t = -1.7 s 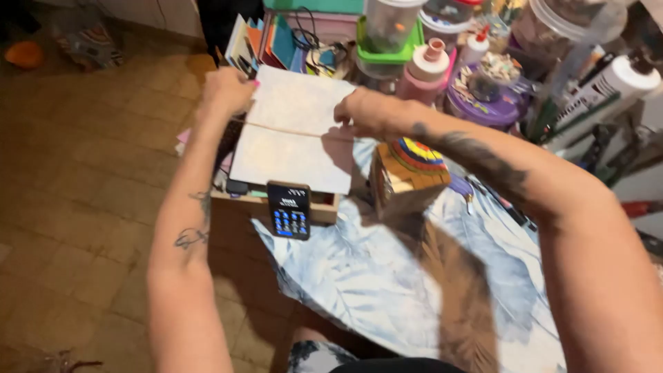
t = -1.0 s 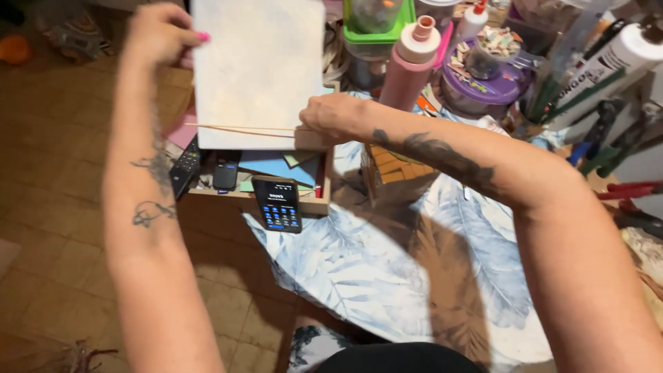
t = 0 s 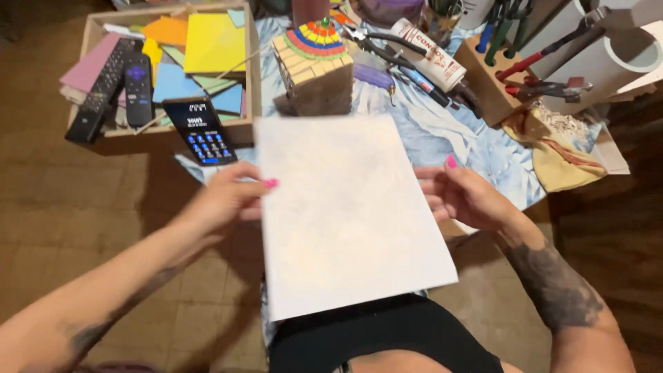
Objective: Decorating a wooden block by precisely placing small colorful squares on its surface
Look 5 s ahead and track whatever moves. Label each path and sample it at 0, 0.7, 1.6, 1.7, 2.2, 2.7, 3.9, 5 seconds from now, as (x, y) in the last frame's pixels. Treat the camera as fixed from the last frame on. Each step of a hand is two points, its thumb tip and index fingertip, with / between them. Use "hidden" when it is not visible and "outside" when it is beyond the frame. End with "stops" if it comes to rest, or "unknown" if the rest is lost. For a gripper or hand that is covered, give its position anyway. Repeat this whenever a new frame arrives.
white sandpaper sheet: (347, 209) (418, 185) (379, 146) stops
small beige mosaic tile: (346, 59) (346, 59) (346, 59) (346, 59) (346, 59) (345, 62) (357, 157) (363, 184)
left hand: (278, 185)/(271, 180) (342, 171)/(349, 148) (297, 145)/(356, 132) (281, 136)/(353, 122) (313, 166)/(327, 148) (302, 155)/(315, 142) (352, 150)/(351, 136) (361, 186)/(361, 168)
right hand: (448, 159)/(409, 174) (442, 231)/(448, 226) (353, 185)/(373, 127) (339, 200)/(330, 143) (337, 61)/(337, 34) (338, 58)/(335, 38) (363, 140)/(363, 141) (367, 178)/(362, 191)

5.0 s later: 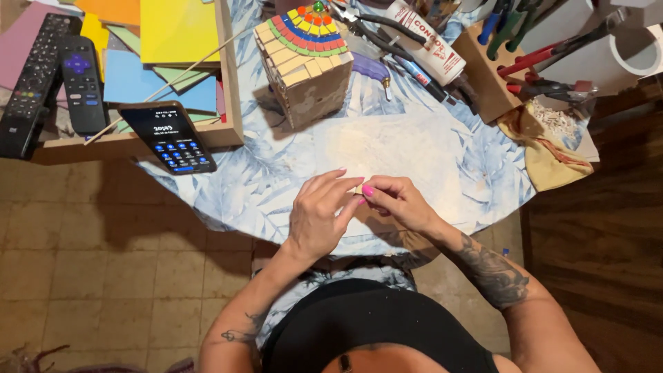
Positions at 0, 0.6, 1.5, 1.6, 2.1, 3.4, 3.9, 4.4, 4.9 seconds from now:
small beige mosaic tile: (357, 190) hidden hidden hidden hidden (377, 195) hidden hidden hidden
left hand: (361, 199)/(361, 181) (380, 259)/(375, 216) (375, 275)/(378, 217) (373, 274)/(377, 217) (373, 272)/(379, 218) (381, 203)/(379, 187) (385, 264)/(382, 223) (383, 267)/(381, 222) (380, 268)/(381, 222)
right hand: (366, 189)/(360, 202) (388, 204)/(398, 202) (332, 167)/(339, 165) (326, 162)/(333, 159) (325, 161)/(330, 158) (384, 187)/(387, 214) (400, 216)/(409, 214) (369, 189)/(376, 189) (332, 157)/(338, 157)

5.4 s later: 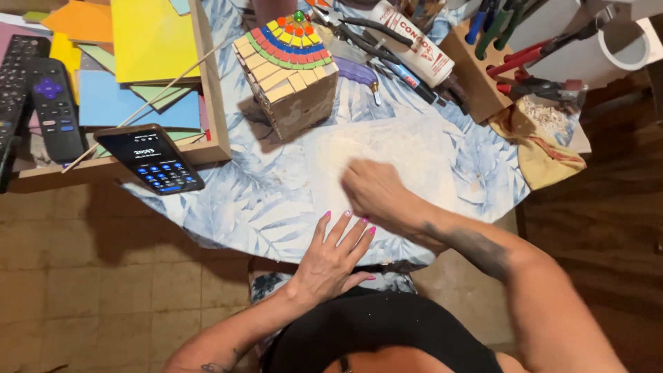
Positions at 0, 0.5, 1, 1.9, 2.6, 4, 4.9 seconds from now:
left hand: (373, 276)/(373, 232) (371, 277)/(371, 229) (381, 274)/(375, 230) (388, 215)/(387, 201) (386, 270)/(384, 232) (369, 290)/(380, 239) (385, 220)/(386, 207)
right hand: (344, 185)/(351, 186) (386, 214)/(395, 216) (411, 230)/(416, 227) (391, 204)/(392, 231) (398, 224)/(410, 224) (412, 239)/(419, 236) (397, 210)/(375, 226)

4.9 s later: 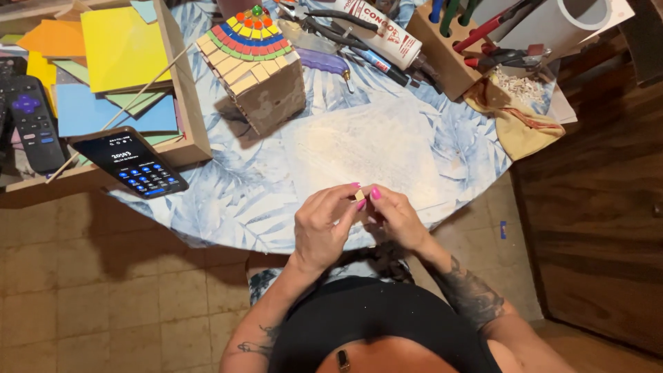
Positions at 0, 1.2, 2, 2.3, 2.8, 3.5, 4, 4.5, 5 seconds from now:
small beige mosaic tile: (359, 194) hidden (331, 138) (322, 119) (301, 45) (276, 42) stops
left hand: (360, 202)/(359, 188) (362, 263)/(353, 214) (336, 150)/(336, 128) (325, 125)/(326, 100) (308, 127)/(307, 104) (302, 129)/(304, 110) stops
right hand: (371, 191)/(353, 209) (387, 211)/(395, 211) (338, 133)/(342, 164) (325, 114)/(324, 133) (302, 52)/(302, 42) (285, 48)/(270, 29) (284, 50)/(282, 34) stops

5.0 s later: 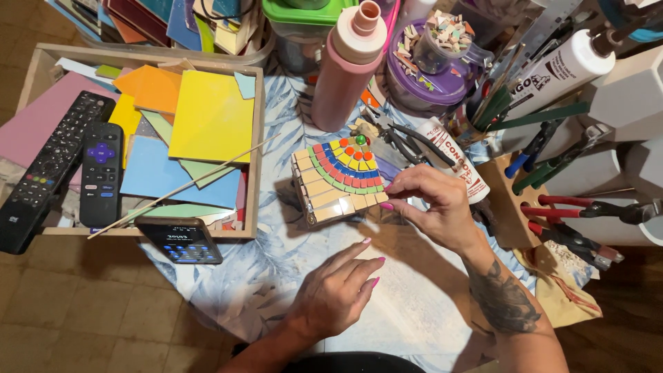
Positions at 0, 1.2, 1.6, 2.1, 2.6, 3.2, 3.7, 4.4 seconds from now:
small beige mosaic tile: (381, 197) (380, 198) (383, 197) (381, 197) (381, 195) (381, 196) (380, 196) (377, 211)
right hand: (384, 206)/(389, 192) (386, 201)/(389, 194) (381, 205)/(396, 198) (376, 206)/(394, 194) (377, 202)/(391, 192) (377, 205)/(395, 190) (374, 211)/(389, 185) (384, 219)/(387, 205)

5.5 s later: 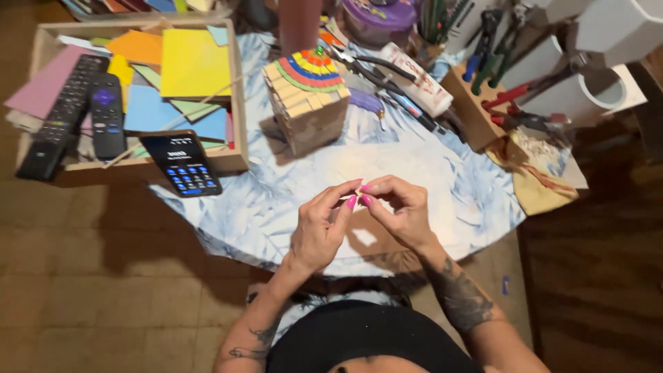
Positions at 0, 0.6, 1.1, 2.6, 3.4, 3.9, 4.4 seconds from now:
small beige mosaic tile: (358, 193) (368, 208) hidden (386, 223) (385, 228) hidden hidden
left hand: (352, 200)/(360, 182) (368, 213)/(366, 204) (378, 275)/(373, 230) (382, 239)/(391, 213) (384, 237)/(383, 224) (377, 276)/(373, 237) (380, 277)/(374, 234)
right hand: (361, 198)/(363, 191) (374, 202)/(368, 190) (398, 224)/(408, 223) (389, 214)/(392, 236) (393, 221)/(392, 236) (385, 219)/(397, 223) (422, 239)/(430, 241)

